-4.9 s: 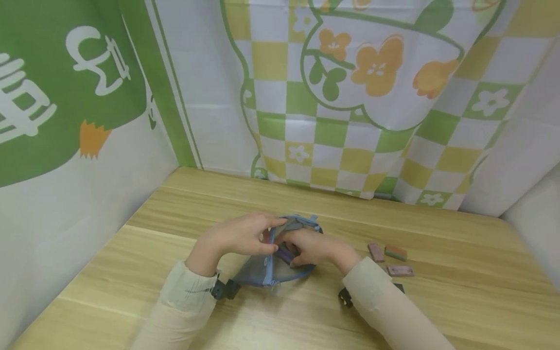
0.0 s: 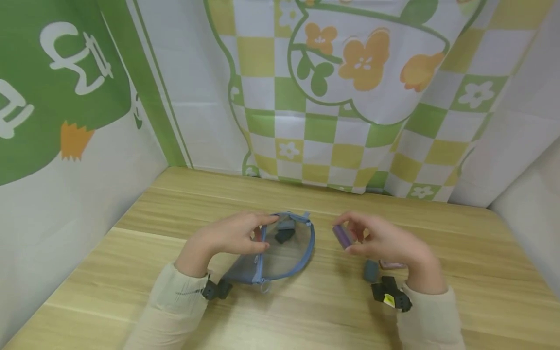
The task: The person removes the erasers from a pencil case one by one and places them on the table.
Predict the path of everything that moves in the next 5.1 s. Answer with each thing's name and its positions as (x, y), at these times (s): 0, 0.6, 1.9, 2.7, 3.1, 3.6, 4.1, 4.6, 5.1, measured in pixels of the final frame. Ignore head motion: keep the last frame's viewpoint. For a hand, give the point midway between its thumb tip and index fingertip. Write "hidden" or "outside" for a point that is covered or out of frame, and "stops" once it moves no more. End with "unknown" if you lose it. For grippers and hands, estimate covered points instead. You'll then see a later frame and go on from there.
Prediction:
purple eraser: (343, 236) (360, 235) (400, 246) (410, 262) (410, 267) (410, 276) (410, 280) stops
right hand: (330, 236) (347, 234) (384, 243) (395, 259) (395, 264) (396, 274) (395, 278) stops

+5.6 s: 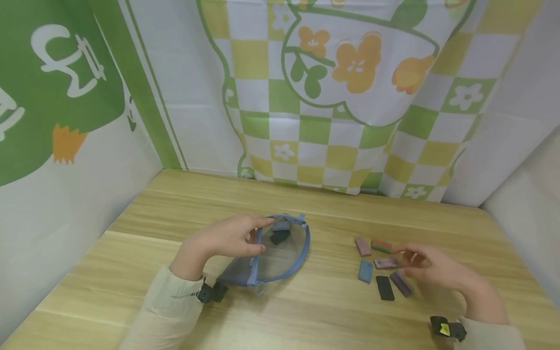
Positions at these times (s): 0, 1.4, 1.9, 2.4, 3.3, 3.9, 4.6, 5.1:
right hand: (386, 260) (341, 252) (322, 249) (303, 247) (279, 246) (271, 239) stops

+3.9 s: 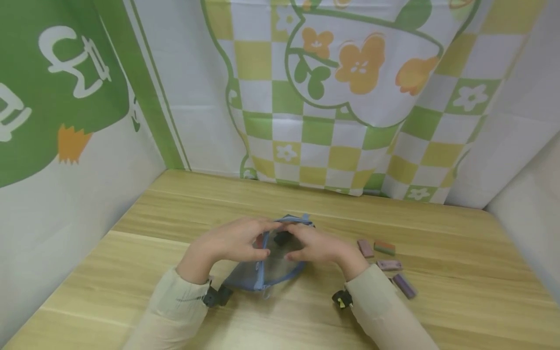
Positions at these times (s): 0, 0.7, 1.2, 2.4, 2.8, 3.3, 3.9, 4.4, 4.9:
right hand: (274, 240) (272, 241) (273, 243) (274, 258) (273, 257) (274, 257) (273, 257) (275, 259) (280, 261)

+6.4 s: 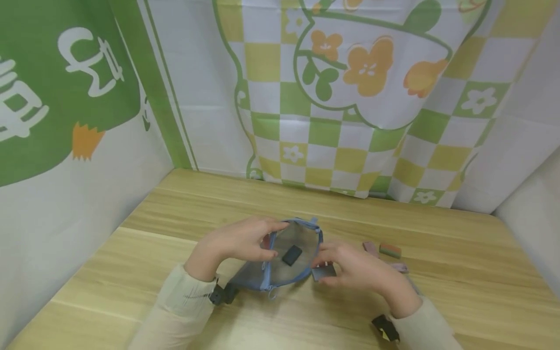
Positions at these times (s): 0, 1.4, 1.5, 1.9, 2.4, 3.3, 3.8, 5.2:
gray-blue eraser: (324, 272) (354, 281) (356, 281) (364, 284) (369, 288) (375, 297) (377, 299) (376, 301)
right hand: (306, 272) (337, 282) (338, 282) (346, 285) (351, 290) (358, 300) (358, 301) (359, 290)

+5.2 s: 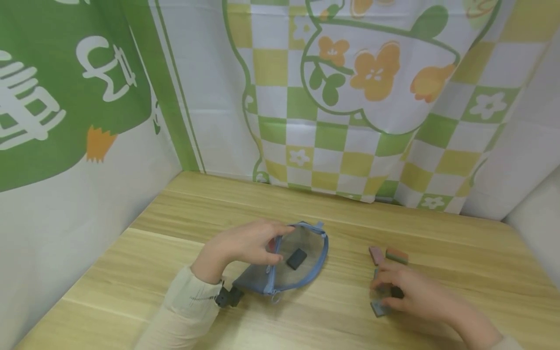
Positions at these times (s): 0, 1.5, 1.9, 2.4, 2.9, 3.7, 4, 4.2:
right hand: (365, 295) (325, 259) (313, 256) (298, 260) (290, 261) stops

